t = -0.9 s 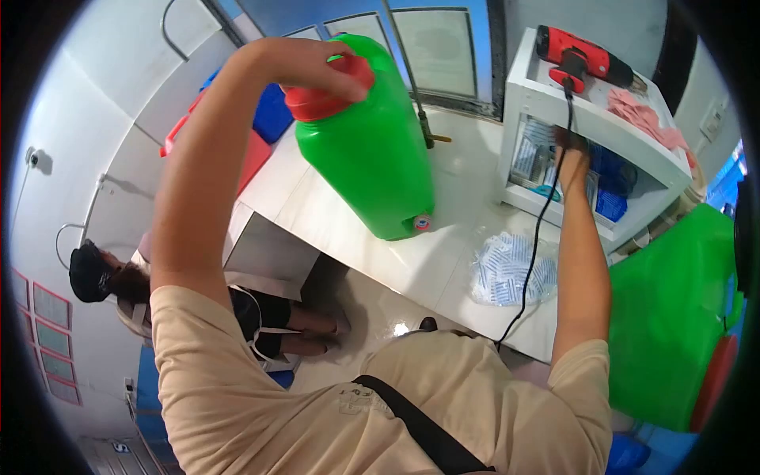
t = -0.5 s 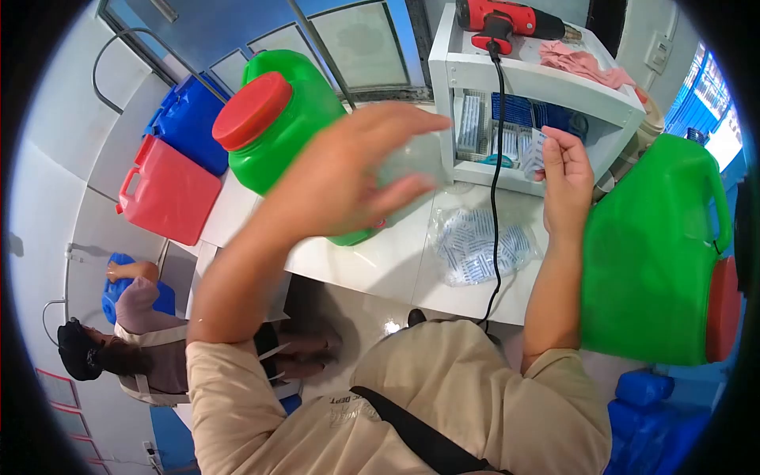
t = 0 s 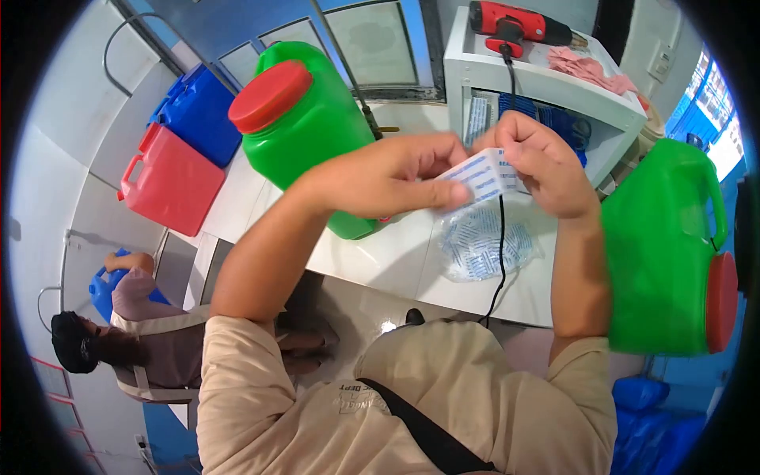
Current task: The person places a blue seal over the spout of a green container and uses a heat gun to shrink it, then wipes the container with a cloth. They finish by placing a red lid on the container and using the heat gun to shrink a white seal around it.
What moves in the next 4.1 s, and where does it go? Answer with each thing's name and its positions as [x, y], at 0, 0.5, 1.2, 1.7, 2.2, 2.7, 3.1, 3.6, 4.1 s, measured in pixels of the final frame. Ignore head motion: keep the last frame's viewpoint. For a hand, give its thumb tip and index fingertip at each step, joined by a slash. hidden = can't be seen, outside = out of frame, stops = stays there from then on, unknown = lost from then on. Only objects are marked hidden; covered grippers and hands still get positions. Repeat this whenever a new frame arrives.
white printed shrink seal: [481, 178] [258, 50] [254, 106] [274, 112] stops
red and black heat gun: [517, 24] [517, 24] [517, 24] [508, 19] outside [533, 97] [515, 156] [475, 171] [461, 160]
left hand: [463, 183]/[459, 172] [224, 68]/[223, 64] [240, 115]/[235, 77] [283, 94]/[293, 53] [265, 132]/[304, 51] [259, 126]/[305, 56] stops
right hand: [501, 151]/[502, 153] [278, 32]/[296, 32] [283, 91]/[287, 73] [481, 14]/[505, 32] outside/[522, 4] [542, 164]/[525, 122] [525, 247]/[506, 184] [462, 254]/[454, 206] [465, 231]/[447, 182]

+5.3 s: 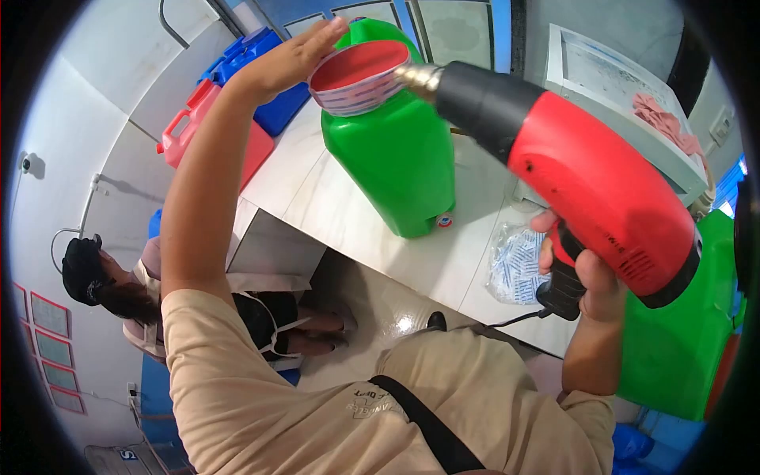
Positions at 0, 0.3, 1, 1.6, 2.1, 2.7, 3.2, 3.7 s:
red and black heat gun: [578, 166] [565, 176] [568, 166] [558, 179] [582, 174] [605, 167] [610, 144] [664, 91]
left hand: [333, 22]/[346, 26] [300, 32]/[317, 37] [269, 37]/[303, 42] [252, 53]/[295, 52] [268, 32]/[302, 38] [432, 56]/[436, 16] [425, 65]/[396, 44] [450, 46]/[437, 14]
right hand: [587, 260]/[553, 203] [572, 263]/[544, 219] [565, 254]/[549, 220] [555, 279]/[538, 218] [589, 256]/[563, 221] [615, 237]/[588, 193] [627, 205]/[595, 169] [665, 126]/[634, 121]

